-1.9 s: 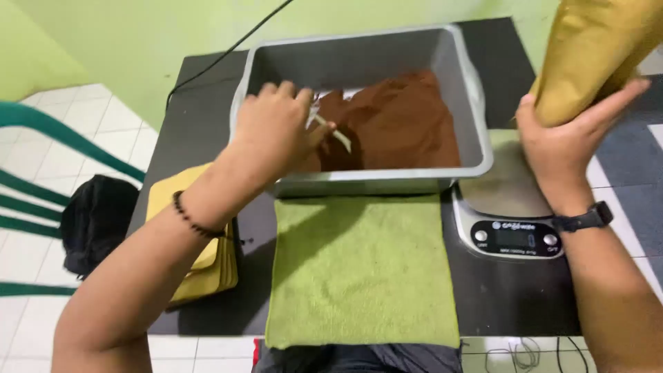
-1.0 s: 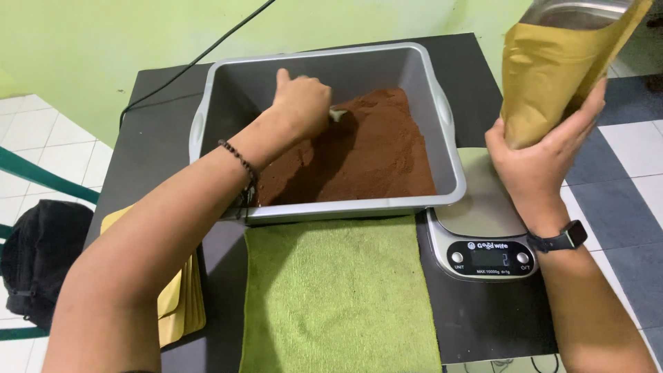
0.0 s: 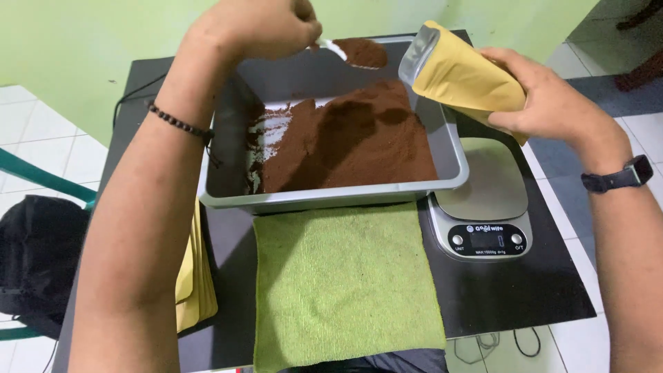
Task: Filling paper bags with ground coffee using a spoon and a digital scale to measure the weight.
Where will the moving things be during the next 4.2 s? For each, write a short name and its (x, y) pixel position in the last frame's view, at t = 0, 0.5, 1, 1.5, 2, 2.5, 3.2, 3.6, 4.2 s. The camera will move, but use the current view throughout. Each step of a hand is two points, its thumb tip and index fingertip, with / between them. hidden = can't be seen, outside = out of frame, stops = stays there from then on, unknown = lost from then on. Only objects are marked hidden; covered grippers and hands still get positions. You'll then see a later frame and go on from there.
white plastic spoon: (338, 50) (402, 47) (357, 95) (349, 116) (332, 66) (340, 64) (349, 63) (344, 75) (337, 75)
kraft paper pouch: (462, 77) (454, 70) (505, 78) (485, 94) (472, 104) (473, 100) (525, 127) (530, 138) (526, 137)
left hand: (309, 27)/(311, 39) (366, 45)/(391, 36) (344, 104)/(337, 93) (345, 105)/(340, 118) (315, 42)/(310, 64) (429, 50)/(439, 53) (324, 61)/(322, 69) (320, 73)/(317, 78) (314, 73)/(311, 79)
right hand: (488, 120)/(471, 59) (484, 120)/(466, 51) (499, 130)/(523, 63) (499, 144)/(505, 80) (506, 151)/(480, 87) (497, 148)/(479, 85) (481, 183)/(491, 140) (531, 188)/(541, 121) (567, 167)/(584, 97)

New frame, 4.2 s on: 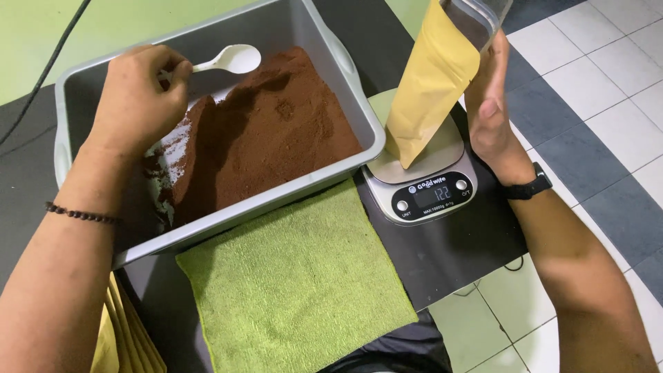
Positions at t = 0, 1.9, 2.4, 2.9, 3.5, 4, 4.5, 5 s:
white plastic spoon: (215, 63) hidden (209, 12) (212, 64) (213, 77) (196, 40) (281, 13) (208, 5)
kraft paper pouch: (437, 79) (313, 49) (431, 59) (438, 76) (433, 82) (436, 74) (349, 76) (380, 58)
right hand: (486, 103)/(486, 13) (345, 113)/(302, 2) (399, 104)/(439, 44) (436, 127)/(478, 30) (451, 115)/(488, 29) (398, 120)/(443, 49) (371, 140)/(371, 15) (377, 136)/outside

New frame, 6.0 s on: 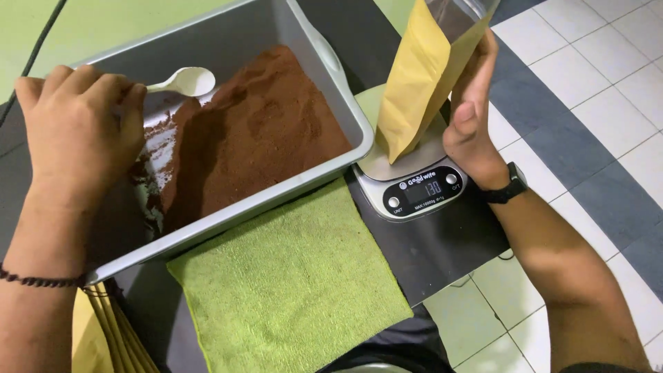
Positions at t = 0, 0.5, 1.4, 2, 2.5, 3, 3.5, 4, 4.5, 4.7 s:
white plastic spoon: (169, 85) (180, 93) (261, 127) stops
kraft paper pouch: (428, 75) (425, 74) (446, 69) (296, 274) (291, 259) (296, 252) (291, 253) (287, 251) (292, 258) (298, 260)
left hand: (134, 87)/(125, 95) (140, 87)/(117, 113) (270, 191)/(236, 161) (248, 362)/(248, 346) (257, 329)/(255, 323) (255, 314)/(263, 317) (252, 315)/(259, 312) (259, 315)/(254, 322) (266, 324)/(259, 326) (244, 335)/(251, 320)
right hand: (462, 112)/(472, 24) (471, 68)/(449, 37) (473, 85)/(495, 64) (331, 269)/(331, 245) (328, 286)/(325, 284) (336, 275)/(334, 270) (336, 272)/(334, 269) (333, 271)/(346, 272) (338, 278)/(344, 278) (340, 278)/(336, 266)

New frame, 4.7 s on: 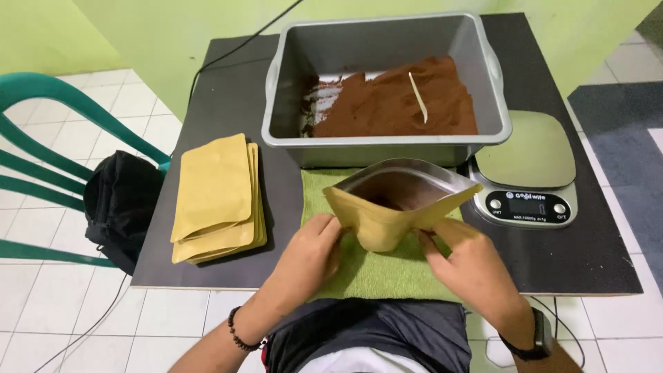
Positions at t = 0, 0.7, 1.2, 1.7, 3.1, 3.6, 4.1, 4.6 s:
kraft paper pouch: (394, 209) (391, 210) (414, 209) (392, 209) (197, 51) (224, 45) stops
left hand: (332, 241)/(344, 230) (418, 253)/(386, 134) (394, 183)/(390, 187) (376, 184)/(362, 182) (115, 43)/(99, 42) (191, 28)/(185, 37) unknown
right hand: (421, 239)/(419, 232) (424, 201)/(421, 181) (433, 187)/(427, 189) (424, 183)/(423, 183) (389, 244)/(388, 217) stops

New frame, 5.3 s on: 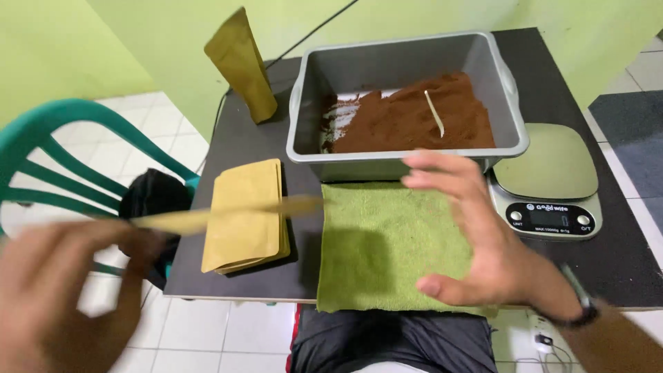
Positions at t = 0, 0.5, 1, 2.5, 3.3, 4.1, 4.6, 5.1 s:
white plastic spoon: (435, 114) (435, 114) (435, 114) (435, 114) (435, 114) (428, 126) (387, 93) hidden
kraft paper pouch: (223, 214) (409, 253) (416, 218) (394, 218) (443, 195) (559, 49) (587, 47) (600, 44)
left hand: (144, 235)/(155, 236) (321, 229)/(318, 224) (333, 236)/(344, 226) (323, 231)/(307, 245) (344, 187)/(341, 152) (414, 119)/(420, 120) (374, 89)/(371, 92) (376, 102)/(358, 99)
right hand: (417, 282)/(406, 185) (445, 241)/(357, 258) (444, 211)/(379, 212) (445, 260)/(446, 202) (457, 226)/(489, 161) (543, 101)/(619, 33) (569, 98)/(648, 43) (569, 95)/(657, 40)

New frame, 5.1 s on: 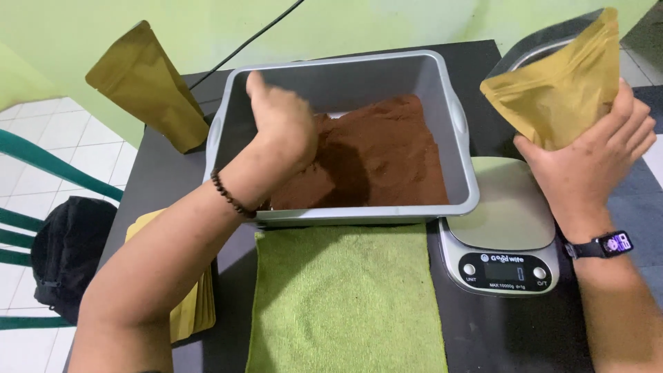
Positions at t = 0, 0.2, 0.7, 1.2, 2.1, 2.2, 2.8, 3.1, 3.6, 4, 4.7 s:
white plastic spoon: hidden hidden hidden (389, 147) (394, 147) (391, 130) (386, 105) (399, 137) (385, 122) (394, 112) (395, 92)
kraft paper pouch: (559, 85) (556, 86) (566, 83) (570, 85) (582, 88) (589, 92) (615, 93) (614, 93) (610, 94) (608, 94) (603, 93)
left hand: (317, 136)/(297, 130) (345, 136)/(329, 148) (364, 141)/(334, 145) (372, 127)/(354, 136) (391, 127)/(355, 135) (389, 114)/(353, 129) (370, 103)/(360, 113) (363, 122)/(383, 128) (363, 111)/(368, 118) (365, 103)/(374, 109) (366, 101)/(375, 100)
right hand: (526, 134)/(620, 85) (523, 136)/(621, 86) (526, 137)/(626, 89) (533, 136)/(627, 89) (532, 135)/(635, 92) (536, 136)/(637, 91) (553, 117)/(620, 97) (555, 117)/(619, 100) (550, 118)/(616, 101) (550, 118)/(621, 98) (545, 120)/(626, 98)

